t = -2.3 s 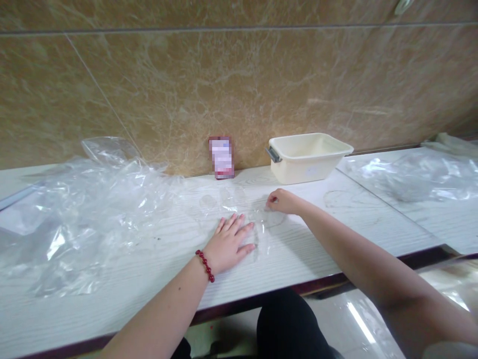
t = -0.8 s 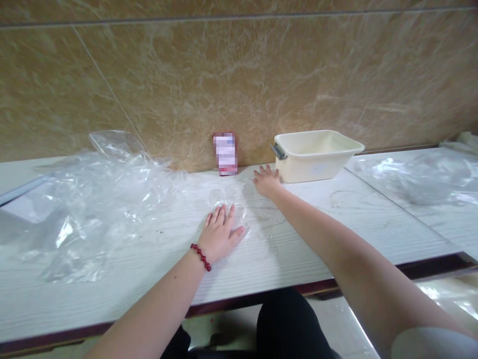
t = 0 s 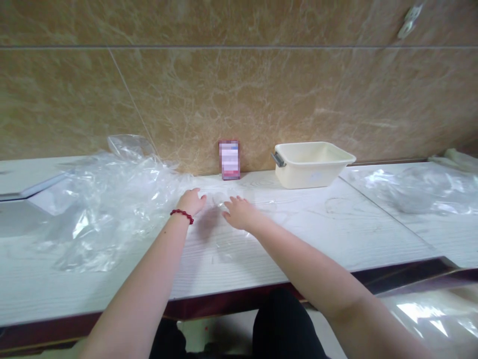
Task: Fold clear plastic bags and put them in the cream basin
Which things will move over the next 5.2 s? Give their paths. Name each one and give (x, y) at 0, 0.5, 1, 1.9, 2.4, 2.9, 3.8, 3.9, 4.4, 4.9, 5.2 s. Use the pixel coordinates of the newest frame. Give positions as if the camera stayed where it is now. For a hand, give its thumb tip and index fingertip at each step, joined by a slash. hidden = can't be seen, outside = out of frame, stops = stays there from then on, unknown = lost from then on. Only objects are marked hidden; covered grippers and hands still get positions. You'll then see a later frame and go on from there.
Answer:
left hand: (205, 196)/(199, 190) (204, 203)/(201, 203) (204, 193)/(200, 192) (219, 203)/(213, 194) (221, 214)/(220, 199) (213, 212)/(215, 205) (219, 221)/(219, 206) (218, 221)/(218, 205) (217, 215)/(217, 204) (218, 219)/(218, 207) (218, 219)/(218, 207)
right hand: (223, 212)/(224, 206) (224, 212)/(227, 214) (222, 218)/(217, 216) (226, 203)/(223, 189) (230, 201)/(230, 200) (237, 207)/(232, 210) (238, 206)/(231, 209) (239, 206)/(232, 209) (240, 205)/(233, 209) (241, 205)/(235, 208) (233, 207)/(228, 205)

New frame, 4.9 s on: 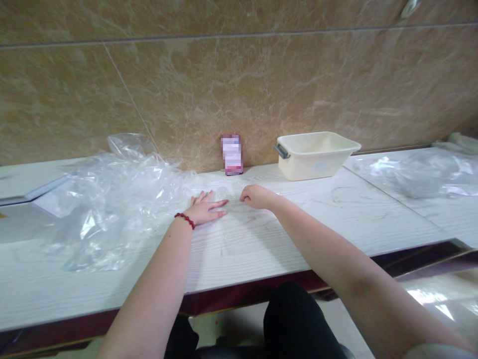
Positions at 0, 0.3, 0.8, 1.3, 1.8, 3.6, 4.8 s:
right hand: (247, 199)/(241, 203) (239, 201)/(234, 199) (241, 203)/(240, 198) (238, 199)/(237, 194) (240, 205)/(239, 199) (244, 202)/(243, 195) (276, 199)/(273, 196)

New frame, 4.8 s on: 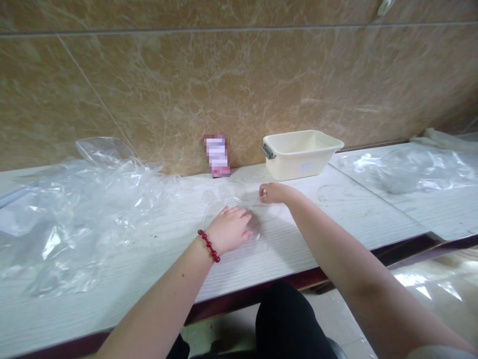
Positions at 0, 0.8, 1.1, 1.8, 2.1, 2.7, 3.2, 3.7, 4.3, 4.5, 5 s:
left hand: (254, 232)/(255, 217) (263, 236)/(259, 217) (264, 235)/(261, 217) (260, 229)/(258, 217) (247, 203)/(244, 196) (245, 210)/(248, 205) (239, 216)/(243, 210) (232, 214)/(238, 212) (244, 223)/(250, 214) (242, 226)/(244, 218) (233, 222)/(234, 215)
right hand: (263, 201)/(261, 197) (263, 197)/(261, 198) (261, 194)/(258, 191) (260, 195)/(256, 194) (252, 200)/(247, 195) (249, 200)/(247, 201) (257, 219)/(249, 209) (260, 224)/(249, 209) stops

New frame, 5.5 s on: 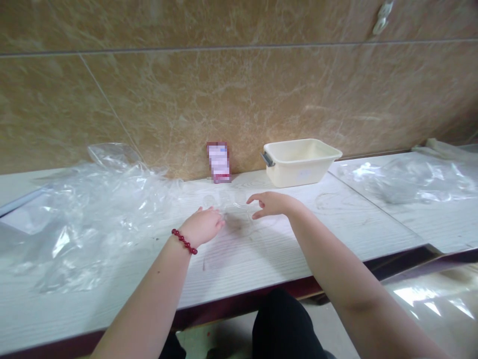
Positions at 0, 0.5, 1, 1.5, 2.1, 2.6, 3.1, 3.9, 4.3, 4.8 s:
clear plastic bag: (229, 219) (228, 224) (229, 234) (231, 233) (232, 237) (226, 251) (228, 261) (228, 234) stops
left hand: (223, 223)/(223, 223) (207, 258)/(216, 248) (216, 284)/(222, 263) (222, 261)/(226, 255) (218, 264)/(226, 261) (210, 290)/(219, 278) (211, 283)/(225, 272) (213, 233)/(211, 234) (212, 231)/(203, 225) (208, 236)/(208, 227)

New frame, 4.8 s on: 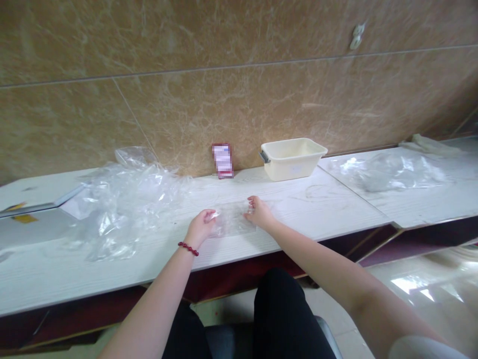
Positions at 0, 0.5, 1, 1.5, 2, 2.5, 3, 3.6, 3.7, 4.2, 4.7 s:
left hand: (216, 219)/(215, 213) (212, 227)/(206, 220) (210, 219)/(208, 213) (204, 225)/(203, 221) (209, 215)/(210, 212) (212, 216)/(211, 208) (219, 217)/(219, 220) (222, 241)/(226, 230) (222, 241)/(226, 232) (223, 244)/(230, 233) (228, 244)/(234, 236)
right hand: (245, 215)/(248, 201) (244, 217)/(246, 203) (244, 216)/(244, 202) (243, 220)/(243, 200) (242, 220)/(242, 196) (241, 219)/(242, 194) (241, 219)/(242, 195) (241, 218)/(243, 193) stops

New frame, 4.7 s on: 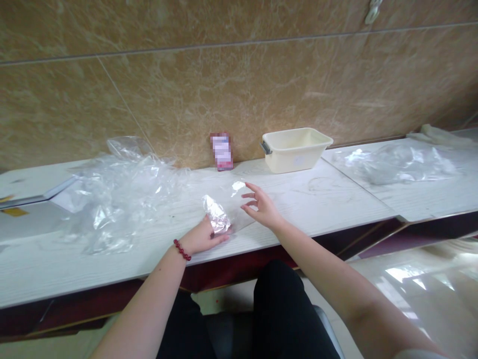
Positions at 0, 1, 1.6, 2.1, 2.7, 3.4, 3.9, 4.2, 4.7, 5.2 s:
clear plastic bag: (226, 208) (229, 214) (230, 214) (228, 215) (229, 215) (228, 216) (231, 219) (234, 222) (235, 217) (223, 190)
left hand: (228, 238)/(234, 230) (221, 225)/(218, 224) (218, 225)/(214, 221) (214, 208)/(206, 202) (217, 206)/(216, 198) (230, 227)/(228, 212) (221, 235)/(221, 213) (226, 241)/(232, 226) (238, 223)/(242, 221) (208, 187)/(215, 184)
right hand: (244, 207)/(246, 184) (245, 213)/(243, 193) (252, 207)/(249, 195) (253, 204)/(249, 193) (251, 205)/(245, 201) (233, 214)/(233, 200) (248, 214)/(245, 205) (248, 232)/(245, 231) (243, 217)/(241, 215) (246, 169)/(235, 179)

